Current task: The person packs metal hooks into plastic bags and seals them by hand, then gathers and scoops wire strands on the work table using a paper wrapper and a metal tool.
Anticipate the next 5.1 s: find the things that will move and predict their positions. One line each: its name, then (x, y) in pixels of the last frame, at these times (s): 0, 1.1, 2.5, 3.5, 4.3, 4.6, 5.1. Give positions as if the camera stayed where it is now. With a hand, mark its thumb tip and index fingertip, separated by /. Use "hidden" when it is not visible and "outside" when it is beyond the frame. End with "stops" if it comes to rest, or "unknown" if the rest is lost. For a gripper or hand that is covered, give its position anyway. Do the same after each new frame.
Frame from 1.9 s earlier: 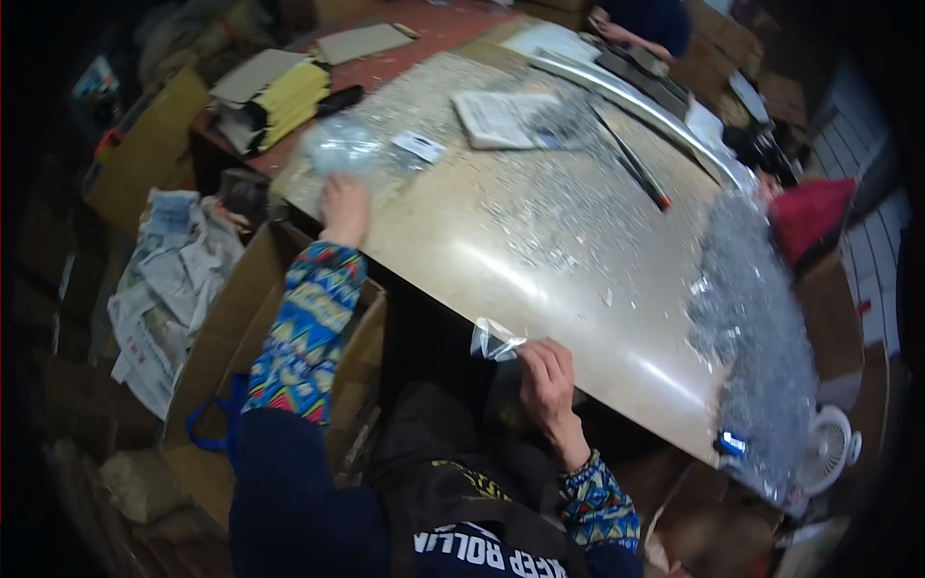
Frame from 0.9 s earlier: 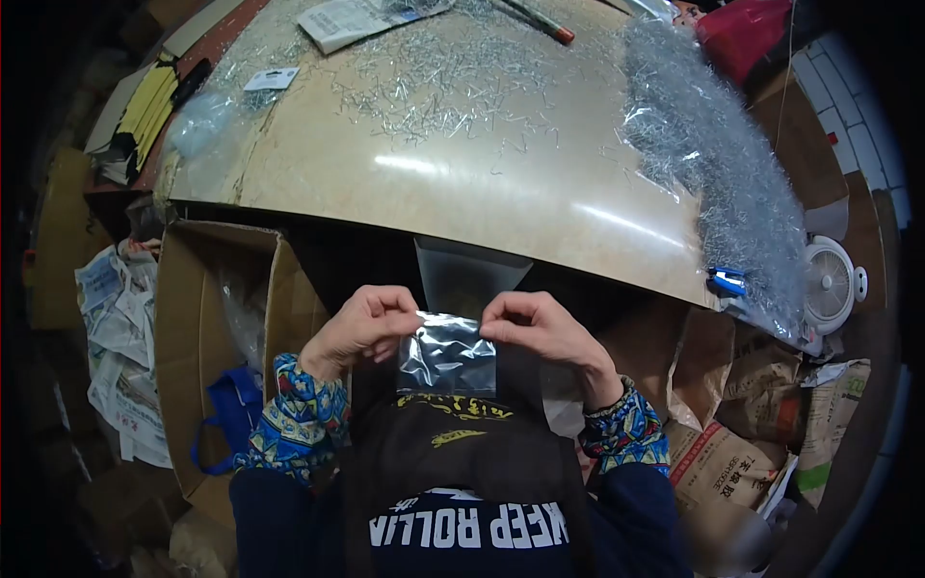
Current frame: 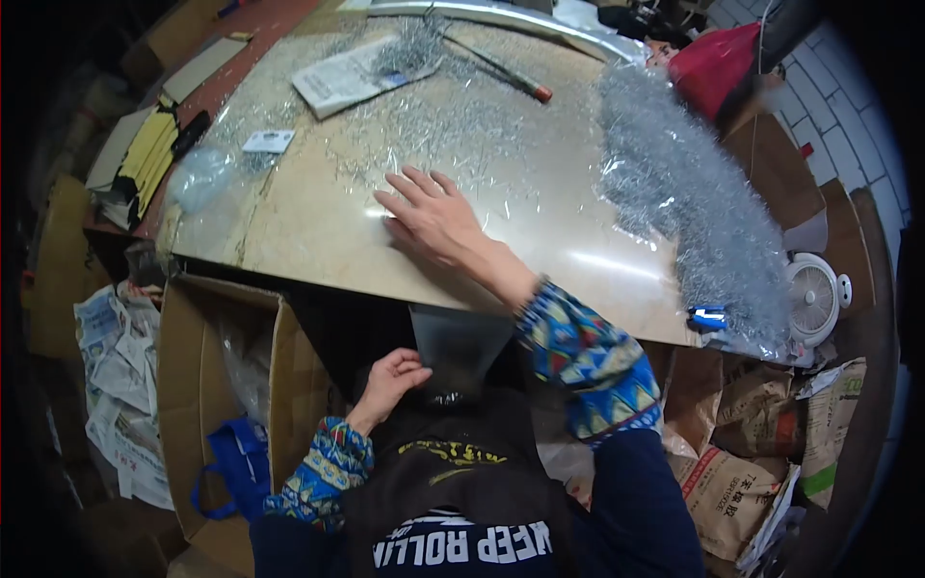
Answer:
small clear plastic bag: (448, 397) (441, 399) (441, 391) (440, 392) (446, 374) (550, 314) (638, 259)
left hand: (426, 372)/(422, 360) (429, 379)/(446, 370) (442, 410)/(453, 392) (447, 410)/(459, 396) (446, 395)/(462, 364) (476, 386)/(491, 354) (475, 292)/(481, 246)
right hand: (401, 226)/(397, 201) (460, 235)/(459, 202) (453, 397)/(442, 383) (454, 384)/(452, 372) (442, 388)/(444, 344) (554, 287)/(553, 290) (648, 230)/(650, 246)

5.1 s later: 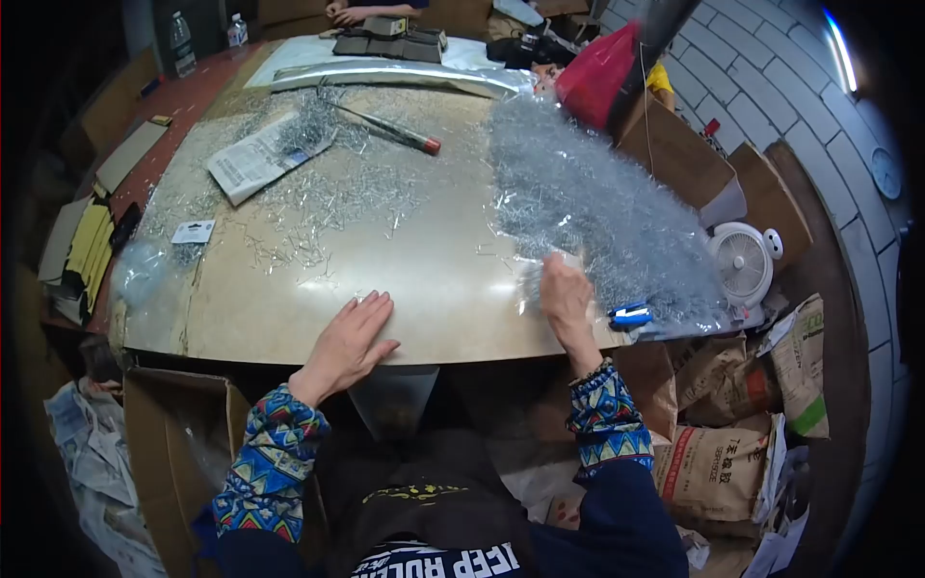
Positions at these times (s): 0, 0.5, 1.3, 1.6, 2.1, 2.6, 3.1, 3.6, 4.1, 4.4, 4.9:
small clear plastic bag: (538, 282) (501, 289) stops
small clear plastic bag: hidden hidden (310, 356) (360, 421) (397, 474) (396, 492) (397, 453) (391, 441) (386, 439) (387, 444) (403, 449)
left hand: (391, 347)/(387, 305) (377, 291)/(371, 264) (304, 380)/(308, 360) (346, 409)/(344, 403) (370, 450)/(367, 451) (363, 465)/(358, 465) (378, 452)/(374, 446) (372, 434)/(365, 423) (368, 426)/(371, 418) (365, 424)/(375, 421) (386, 443)/(396, 435)
right hand: (543, 253)/(549, 267) (516, 265)/(520, 259) (381, 381)/(370, 353) (378, 418)/(382, 410) (408, 457)/(408, 449) (408, 468)/(405, 462) (422, 449)/(421, 443) (401, 423)/(395, 411) (349, 266)/(347, 244) (341, 273)/(338, 246) (340, 316)/(337, 290)

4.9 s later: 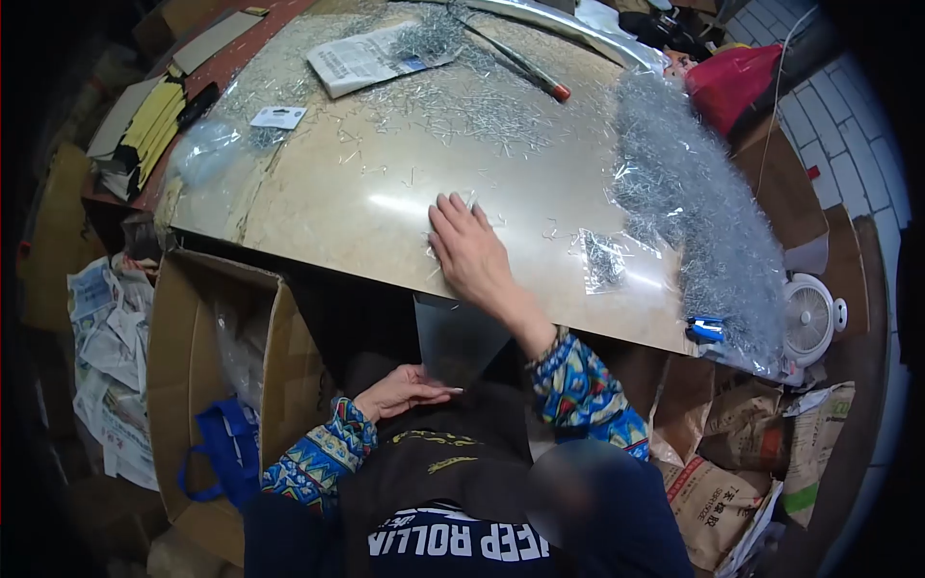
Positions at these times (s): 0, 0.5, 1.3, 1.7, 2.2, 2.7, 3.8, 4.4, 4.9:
small clear plastic bag: (452, 394) (451, 390) (448, 405) (452, 386) (451, 356) (459, 348) (646, 280) (626, 289) (626, 289)
small clear plastic bag: hidden hidden hidden hidden hidden hidden hidden (255, 192) (349, 217)
left hand: (437, 385)/(449, 378) (430, 397)/(445, 381) (434, 415)/(451, 396) (433, 383)/(449, 366) (447, 380)/(464, 352) (456, 361)/(467, 336) (334, 222)/(327, 214) (284, 223)/(276, 201) (346, 242)/(342, 239)
right hand: (435, 239)/(438, 210) (459, 340)/(451, 324) (459, 388)/(453, 367) (459, 395)/(454, 352) (460, 383)/(452, 337) (483, 327)/(492, 314) (644, 262)/(647, 247) (730, 92)/(729, 49) (398, 257)/(382, 212)

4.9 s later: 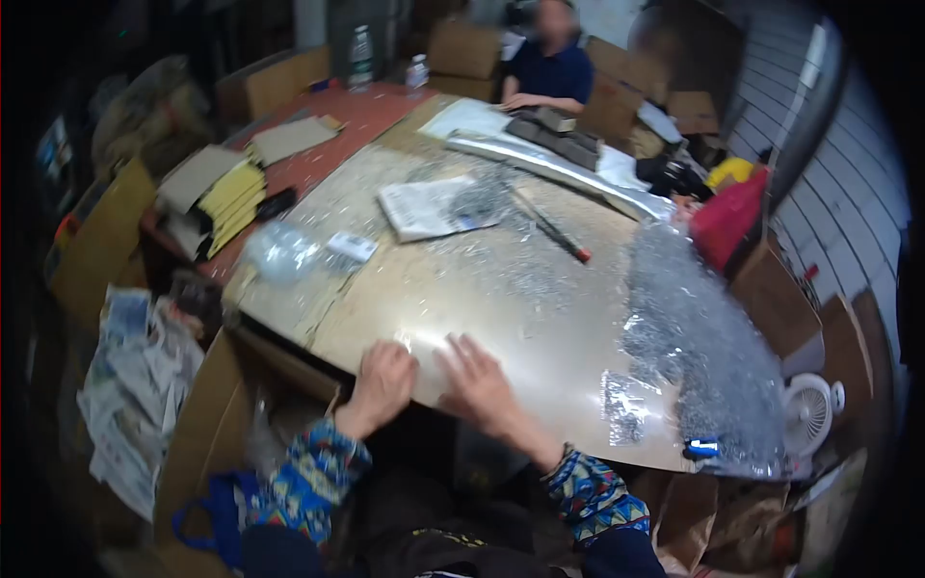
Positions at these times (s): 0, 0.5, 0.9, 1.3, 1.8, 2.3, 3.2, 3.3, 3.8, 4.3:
small clear plastic bag: (415, 351) (471, 481) (465, 528) (472, 508) (468, 491) (463, 492) (464, 498) (465, 499) (465, 505) (472, 493)
left hand: (409, 370)/(407, 367) (462, 465)/(461, 466) (449, 507)/(444, 501) (451, 489)/(449, 484) (454, 477)/(451, 469) (453, 476)/(461, 471) (460, 503)/(471, 488) (460, 505)/(471, 491) (461, 509)/(472, 502) (469, 497)/(475, 486)
right hand: (451, 389)/(445, 353) (480, 472)/(473, 461) (491, 511)/(491, 509) (498, 505)/(495, 498) (506, 302)/(516, 284) (500, 362)/(506, 335) (485, 480)/(474, 468) (489, 490)/(478, 477) (500, 452)/(503, 433) (472, 487)/(480, 464)

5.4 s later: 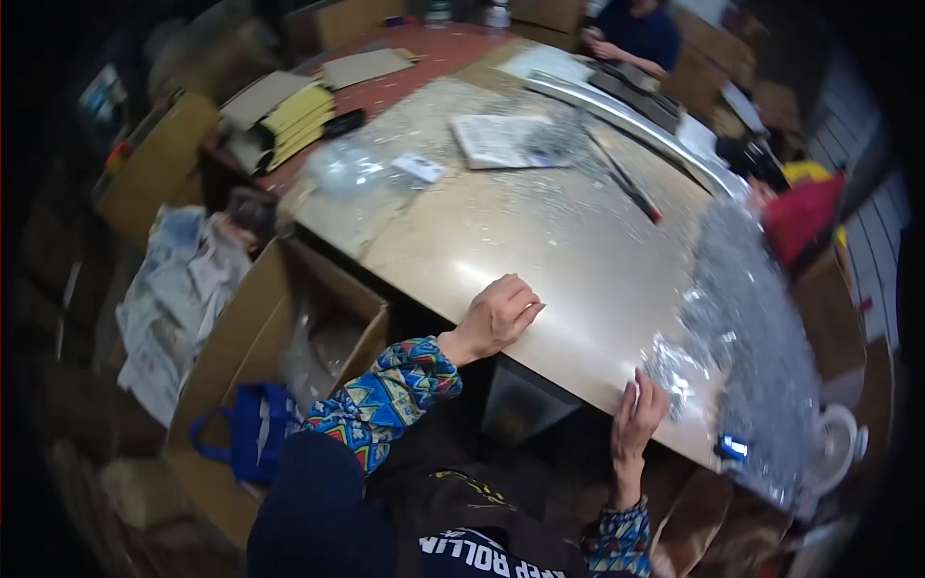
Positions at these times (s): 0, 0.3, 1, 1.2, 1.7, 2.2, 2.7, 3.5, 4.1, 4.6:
small clear plastic bag: hidden (368, 206) (485, 344) (493, 389) (496, 455) (488, 454) stops
left hand: (533, 304)/(527, 302) (386, 221)/(374, 206) (481, 376)/(489, 368) (489, 379)/(494, 372) (499, 435)/(506, 434) (477, 436)/(478, 430) (485, 420)/(485, 409) (488, 423)/(501, 419) (483, 442)/(491, 438) (487, 445)/(500, 437)
right hand: (635, 385)/(643, 370) (609, 376)/(616, 365) (499, 384)/(501, 356) (507, 401)/(509, 383) (518, 437)/(516, 430) (516, 459)/(517, 453) (540, 317)/(539, 307) (578, 294)/(592, 271) (538, 373)/(553, 345) (542, 361)/(549, 341)

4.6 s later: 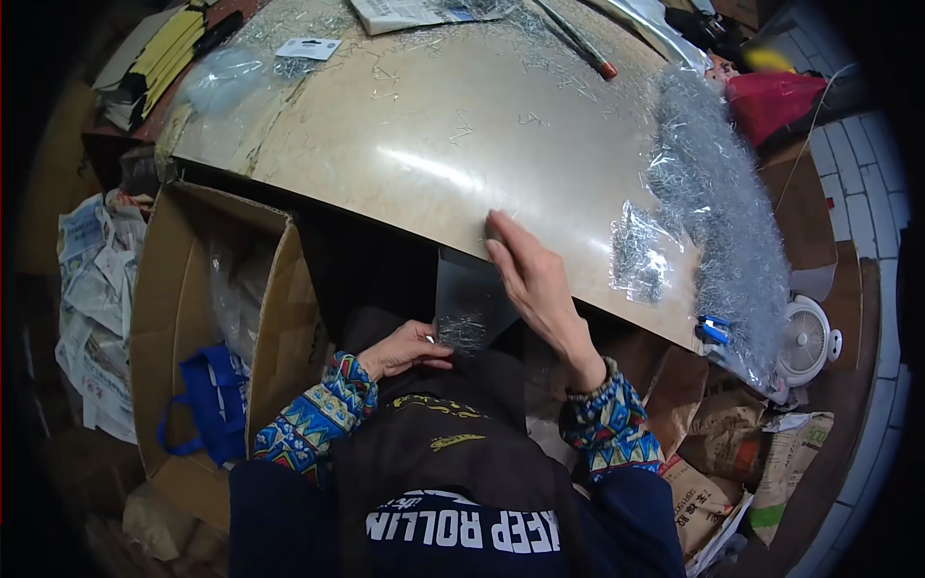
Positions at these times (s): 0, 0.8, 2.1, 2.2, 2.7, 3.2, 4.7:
small clear plastic bag: (451, 350) (439, 367) (613, 224) stops
small clear plastic bag: hidden hidden hidden hidden hidden (265, 102) (453, 398)
left hand: (446, 354)/(459, 341) (436, 379)/(455, 355) (481, 223)/(485, 192) (479, 220)/(486, 193) (429, 193)/(431, 181) (295, 120)/(276, 100) (443, 367)/(437, 367)
right hand: (494, 246)/(498, 219) (504, 335)/(506, 301) (681, 234)/(679, 223) (775, 375)/(771, 361) (750, 181)/(731, 128) (489, 210)/(491, 198) (498, 388)/(484, 374)

